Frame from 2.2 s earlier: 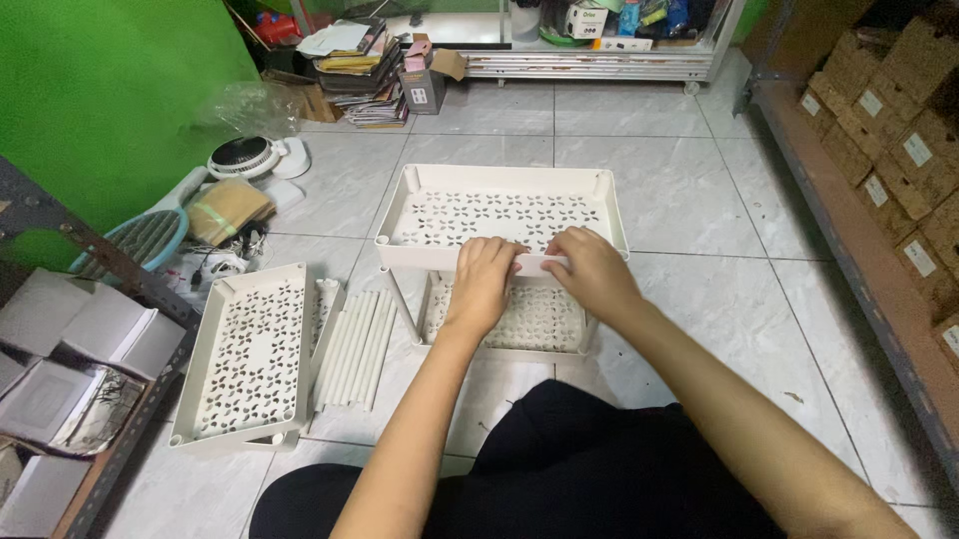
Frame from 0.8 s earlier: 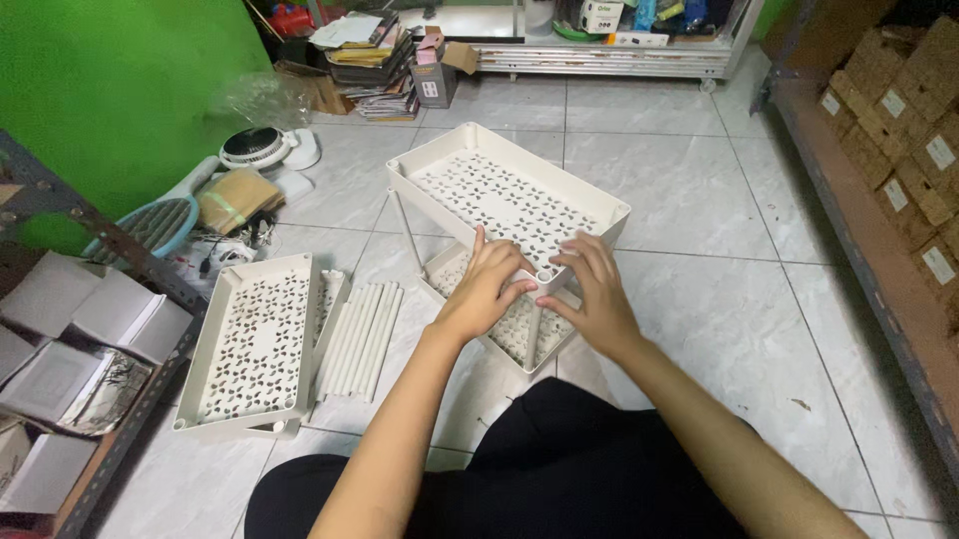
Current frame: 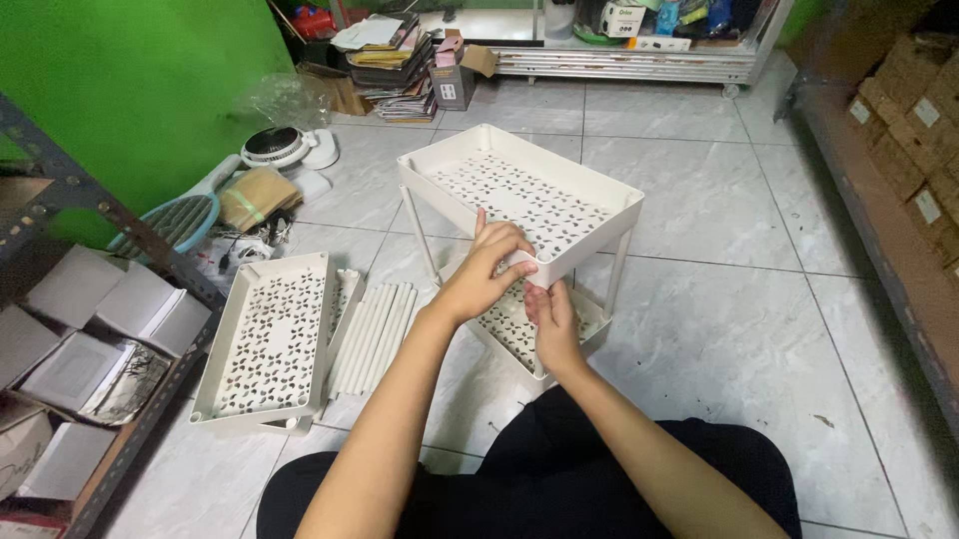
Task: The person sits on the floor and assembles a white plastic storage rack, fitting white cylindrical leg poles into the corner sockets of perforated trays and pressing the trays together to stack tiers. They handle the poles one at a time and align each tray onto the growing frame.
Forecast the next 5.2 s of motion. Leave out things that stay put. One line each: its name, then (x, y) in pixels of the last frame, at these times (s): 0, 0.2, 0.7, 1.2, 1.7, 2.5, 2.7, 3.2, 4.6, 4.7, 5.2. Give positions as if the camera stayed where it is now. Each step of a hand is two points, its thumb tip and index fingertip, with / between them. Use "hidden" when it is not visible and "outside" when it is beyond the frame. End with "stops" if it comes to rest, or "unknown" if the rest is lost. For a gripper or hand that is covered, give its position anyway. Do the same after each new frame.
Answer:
white plastic pole: (617, 273) (619, 270) (616, 271) (620, 275) (610, 286) hidden hidden hidden hidden hidden (596, 227)
white plastic pole: (418, 235) (420, 240) (416, 232) (420, 235) (420, 229) (422, 227) (435, 215) (440, 205) hidden hidden hidden
left hand: (532, 269)/(527, 258) (531, 270)/(526, 259) (521, 268)/(517, 259) (531, 265)/(526, 253) (522, 289)/(518, 277) (534, 304)/(518, 281) (515, 303)/(503, 282) (494, 300)/(491, 283) (527, 304)/(513, 286) (520, 304)/(510, 286) (517, 294)/(509, 283)
right hand: (537, 286)/(527, 283) (538, 285)/(534, 272) (550, 279)/(523, 292) (556, 274)/(531, 296) (547, 295)/(516, 313) (553, 287)/(564, 271) (537, 293)/(553, 279) (564, 287)/(573, 267) (549, 292)/(525, 283) (544, 292)/(524, 280) (517, 318)/(512, 305)

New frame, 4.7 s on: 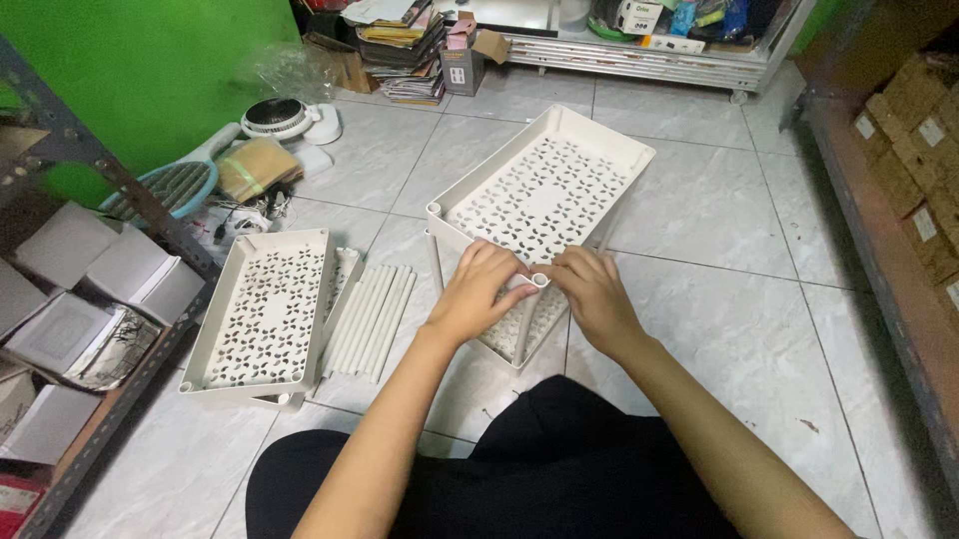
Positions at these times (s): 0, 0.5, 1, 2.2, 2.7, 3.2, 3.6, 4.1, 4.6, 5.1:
white perforated tray with upright poles: (526, 302) (527, 298) (529, 296) (523, 300) (521, 301) (529, 296) (534, 298) (539, 303) stops
white plastic pole: hidden (614, 220) (615, 206) hidden hidden hidden hidden hidden hidden (618, 321)
left hand: (534, 292)/(524, 274) (531, 283)/(523, 271) (540, 273)/(530, 265) (516, 284)/(507, 267) (504, 284)/(502, 266) (516, 264)/(517, 250) (490, 255)/(501, 243) (528, 259)/(546, 241) (552, 274)/(568, 248) (566, 267)/(579, 259)
right hand: (557, 282)/(537, 269) (525, 307)/(520, 294) (538, 286)/(533, 283) (548, 268)/(556, 249) (540, 264)/(548, 247) (547, 255)/(555, 243) (574, 253)/(583, 239) (562, 264)/(568, 251) (589, 273)/(603, 262) (602, 289)/(627, 272)

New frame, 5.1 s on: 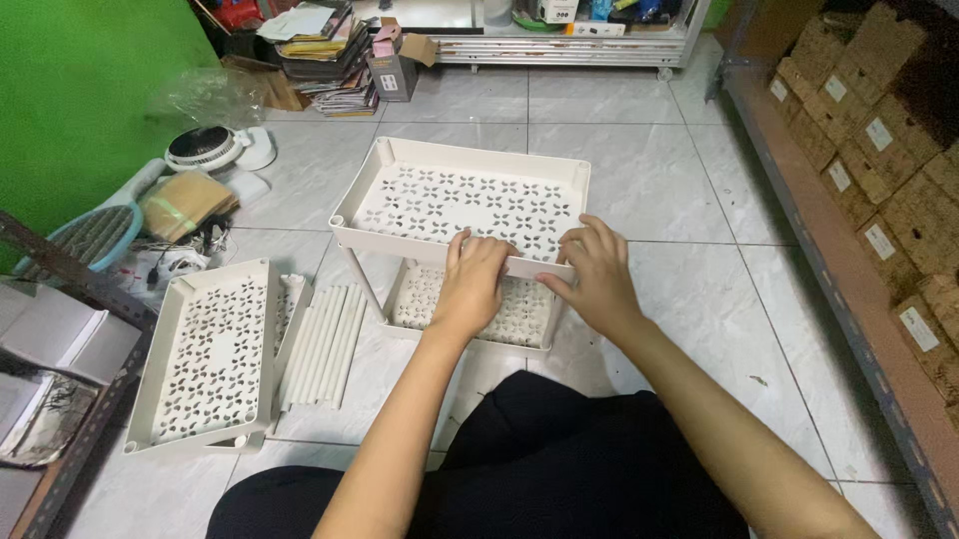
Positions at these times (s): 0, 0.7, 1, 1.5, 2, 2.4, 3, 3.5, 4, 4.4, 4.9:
white perforated tray: (465, 205) (462, 201) (463, 202) (474, 207) (485, 226) (482, 222) (479, 194) (435, 164) (340, 178) (187, 219) (124, 298)
white plastic pole: (556, 311) (538, 321) (533, 325) (547, 327) (555, 330) stops
left hand: (501, 265)/(512, 256) (520, 273)/(525, 269) (519, 272)/(521, 268) (531, 271)/(533, 268) (525, 275)/(530, 265) (515, 278)/(524, 269) (531, 304)/(509, 270) (472, 308)/(453, 283) (387, 336)/(382, 297) (224, 368)/(223, 333) (119, 442)/(115, 422)
right hand: (540, 281)/(561, 261) (529, 290)/(529, 274) (540, 291)/(526, 288) (553, 289)/(539, 295) (602, 260)/(566, 252) (568, 231)/(607, 206) (561, 236)/(602, 192) (512, 292)/(506, 243) (428, 286)/(424, 280) (267, 333)/(257, 323) (163, 417)/(155, 412)

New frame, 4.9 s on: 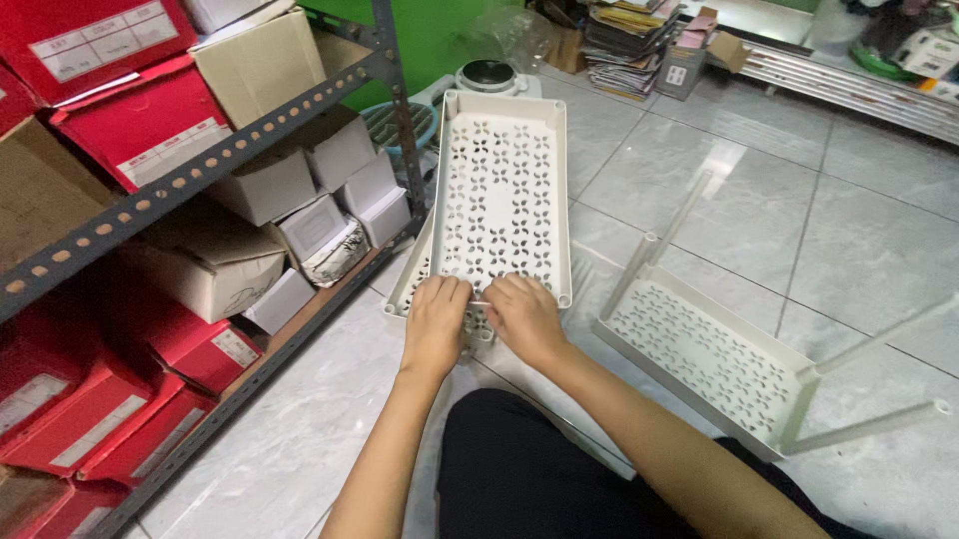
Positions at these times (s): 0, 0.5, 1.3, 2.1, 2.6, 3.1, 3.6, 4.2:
white perforated tray: (502, 202) (471, 239) (479, 246) (497, 254) stops
white perforated tray with upright poles: (707, 356) (707, 356) (707, 356) (707, 356) (707, 356) (701, 348) (687, 347) (706, 342)
white plastic pole: (866, 428) (866, 428) (866, 428) (855, 425) (849, 423) (857, 363) (846, 324) (845, 277)
white plastic pole: (884, 335) (884, 335) (884, 335) (884, 335) (884, 335) (903, 294) (900, 309) (912, 292)
left hand: (459, 312)/(468, 296) (431, 324)/(438, 308) (506, 315)/(501, 287) (840, 430)/(859, 374) (827, 439)/(824, 423) (808, 421)/(795, 413) (793, 420)/(761, 421) (812, 389)/(762, 381)
right hand: (489, 309)/(489, 303) (457, 325)/(455, 316) (531, 305)/(541, 256) (866, 395)/(951, 365) (861, 418)/(877, 399) (871, 342)/(889, 320) (856, 327)/(833, 311) (881, 263)/(841, 268)

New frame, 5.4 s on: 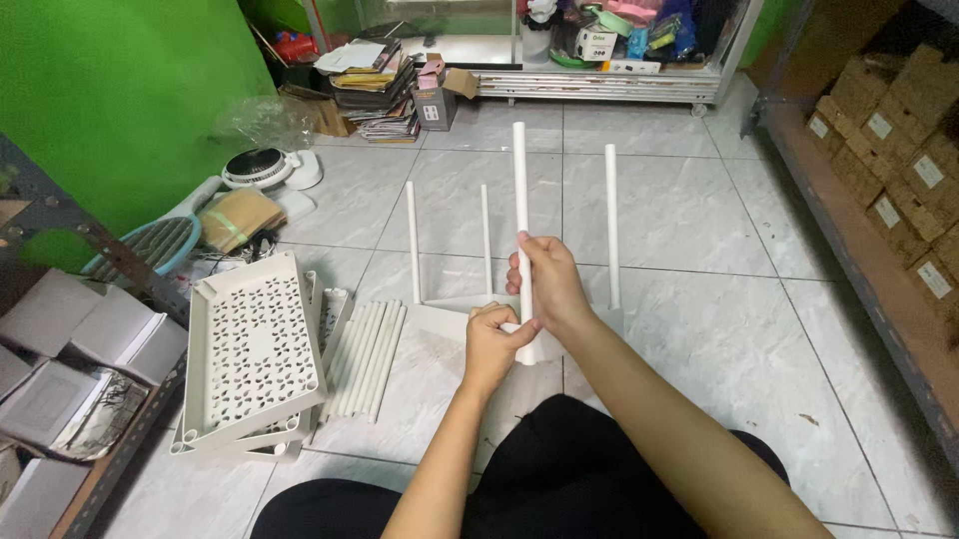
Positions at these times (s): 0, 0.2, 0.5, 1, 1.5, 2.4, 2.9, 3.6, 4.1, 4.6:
white plastic pole: (523, 228) (523, 228) (518, 228) (503, 225) (497, 226) (485, 224) (484, 226) (506, 242) (508, 278) (505, 298)
white plastic pole: (613, 226) (613, 228) (622, 226) (611, 221) (607, 216) (590, 206) (594, 209) (586, 225) (604, 282) (607, 309)
left hand: (538, 325)/(512, 336) (538, 328)/(513, 337) (542, 332)/(515, 340) (530, 329)/(510, 339) (524, 328)/(507, 338) (522, 337)/(502, 335) (521, 336)/(501, 336) (530, 375)/(515, 363) (521, 400)/(514, 388) (519, 416)/(515, 402)
right hand: (527, 231)/(528, 247) (524, 233)/(516, 249) (529, 225)/(516, 249) (496, 272)/(512, 263) (500, 265)/(493, 260) (498, 279)/(496, 278) (497, 289)/(497, 275) (514, 294)/(505, 281) (518, 330)/(510, 315) (513, 349)/(507, 333)

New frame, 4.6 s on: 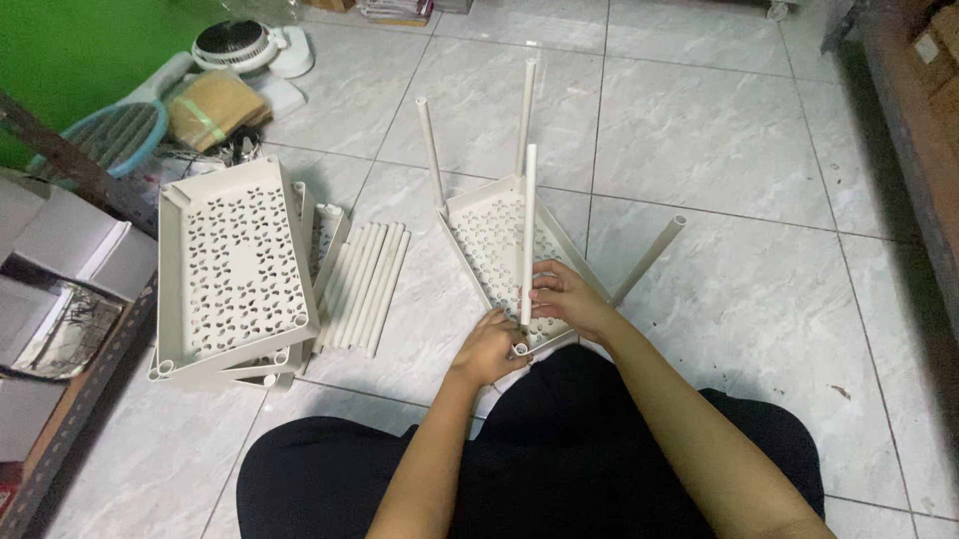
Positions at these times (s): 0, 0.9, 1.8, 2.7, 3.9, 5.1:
white perforated tray with upright poles: (517, 264) (501, 260) (501, 260) (516, 258) (512, 265) (468, 277)
white plastic pole: (529, 235) (408, 282) (400, 287) stops
white plastic pole: (647, 260) (620, 257) (620, 257) (645, 263) (576, 189) (555, 156)
left hand: (529, 363)/(525, 347) (387, 300)/(370, 273) (403, 312)/(393, 291) (514, 320)/(519, 299) (567, 303)/(559, 295) (555, 303)/(510, 290)
right hand: (530, 293)/(526, 274) (404, 319)/(412, 309) (423, 318)/(431, 292) (551, 311)/(563, 272) (572, 258)/(576, 254) (550, 169)/(544, 187)

